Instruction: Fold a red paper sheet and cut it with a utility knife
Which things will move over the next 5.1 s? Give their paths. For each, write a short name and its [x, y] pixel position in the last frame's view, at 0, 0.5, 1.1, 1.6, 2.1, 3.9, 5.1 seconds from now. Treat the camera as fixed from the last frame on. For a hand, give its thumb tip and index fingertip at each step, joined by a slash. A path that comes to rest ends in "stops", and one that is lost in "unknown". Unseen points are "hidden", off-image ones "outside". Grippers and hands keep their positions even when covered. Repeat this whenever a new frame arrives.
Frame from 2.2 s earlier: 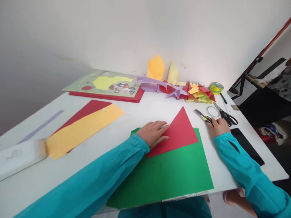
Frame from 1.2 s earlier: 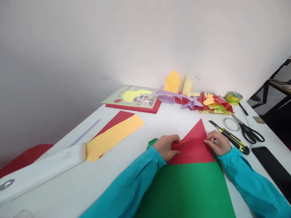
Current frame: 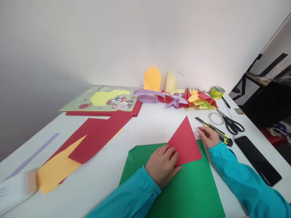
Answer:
red square paper sheet: [185, 144] [185, 144] [185, 144] [185, 144] [184, 143] [193, 165] [174, 150]
left hand: [181, 167]/[178, 156] [181, 163]/[178, 156] [180, 163]/[178, 157] [178, 159]/[178, 157] [179, 161]/[178, 157] [171, 168]/[180, 163] [160, 172]/[171, 165]
right hand: [199, 131]/[197, 129] [199, 131]/[197, 130] [199, 131]/[197, 131] [198, 132]/[196, 133] [196, 133]/[196, 134] [198, 137]/[196, 137] [185, 165]/[182, 144]

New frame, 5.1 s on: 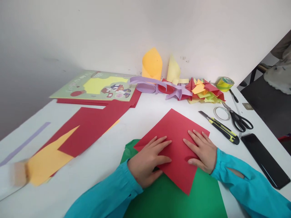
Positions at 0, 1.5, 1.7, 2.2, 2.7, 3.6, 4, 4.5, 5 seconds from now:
red square paper sheet: [175, 144] [173, 140] [173, 139] [174, 136] [175, 134] stops
left hand: [160, 168]/[171, 162] [174, 170]/[173, 165] [172, 164]/[177, 157] [171, 158]/[175, 146] [173, 165]/[182, 153] [171, 161]/[179, 152] [172, 162]/[180, 153] [176, 164]/[179, 153] [182, 189]/[182, 156]
right hand: [186, 162]/[183, 140] [193, 183]/[183, 149] [190, 164]/[185, 150] [187, 149]/[193, 152] [187, 152]/[184, 144] [186, 156]/[183, 145] [185, 157]/[182, 145] [185, 157]/[182, 145] [184, 154]/[182, 146]

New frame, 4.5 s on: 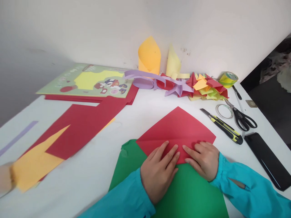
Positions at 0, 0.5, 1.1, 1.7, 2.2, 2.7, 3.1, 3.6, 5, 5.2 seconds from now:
left hand: [177, 166]/[180, 153] [183, 191]/[183, 156] [178, 192]/[186, 160] [172, 186]/[184, 161] [165, 174]/[172, 168] [155, 169]/[161, 170] [167, 170]/[175, 163] [168, 170]/[175, 165] [157, 168]/[166, 168] [153, 166]/[162, 168]
right hand: [185, 158]/[183, 145] [185, 155]/[183, 146] [187, 158]/[181, 147] [186, 159]/[180, 149] [192, 160]/[184, 150] [196, 160]/[187, 155] [183, 177]/[174, 163] [191, 166]/[187, 166] [195, 165]/[196, 167] [199, 165]/[199, 167]

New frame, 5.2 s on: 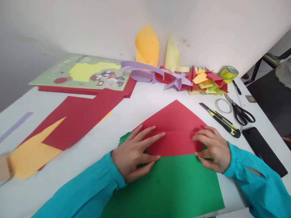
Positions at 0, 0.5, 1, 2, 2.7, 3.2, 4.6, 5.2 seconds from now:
left hand: [151, 157]/[160, 160] [145, 158]/[154, 161] [157, 163]/[167, 160] [161, 162]/[170, 158] [143, 160]/[154, 160] [163, 171]/[175, 157] [147, 159]/[156, 160] [145, 159]/[154, 161]
right hand: [196, 156]/[196, 159] [199, 156]/[202, 160] [186, 162]/[180, 157] [191, 160]/[186, 156] [202, 161]/[198, 159] [190, 170]/[181, 154] [196, 164]/[195, 158] [200, 160]/[199, 160]

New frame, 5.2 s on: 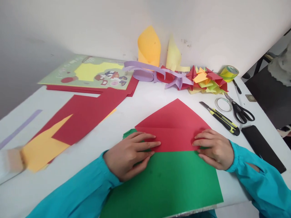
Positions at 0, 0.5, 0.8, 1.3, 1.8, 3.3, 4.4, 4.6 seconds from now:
left hand: [147, 154]/[155, 157] [161, 154]/[165, 151] [163, 155]/[171, 151] [178, 158]/[180, 155] [176, 158]/[179, 156] [162, 145]/[167, 145] [173, 154]/[178, 154] [177, 158]/[181, 156]
right hand: [200, 156]/[199, 156] [190, 156]/[187, 149] [183, 152]/[183, 148] [182, 154]/[182, 155] [184, 152]/[185, 155] [200, 139]/[199, 138] [188, 149]/[185, 148] [187, 157]/[182, 155]

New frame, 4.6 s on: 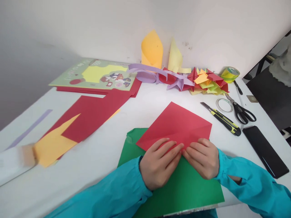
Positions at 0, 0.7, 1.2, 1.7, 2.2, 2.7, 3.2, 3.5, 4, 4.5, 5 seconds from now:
red square paper sheet: [176, 127] [177, 127] [182, 125] [175, 124] [173, 123] [177, 124] [178, 126] [181, 124] [183, 121] [180, 122] [179, 123]
left hand: [178, 157]/[182, 155] [175, 153]/[180, 155] [165, 149]/[167, 153] [168, 146]/[171, 147] [166, 144]/[169, 146] [172, 151]/[178, 149] [179, 153]/[182, 152] [174, 148]/[178, 150] [168, 141]/[171, 141] [179, 146]/[182, 148] [175, 141]/[178, 145]
right hand: [188, 155]/[183, 153] [188, 152]/[187, 153] [191, 145]/[192, 147] [197, 142]/[197, 144] [200, 142]/[197, 136] [189, 146]/[188, 146] [185, 151]/[183, 151] [189, 146]/[187, 146] [195, 140]/[192, 140] [184, 147]/[180, 147] [190, 141]/[187, 142]

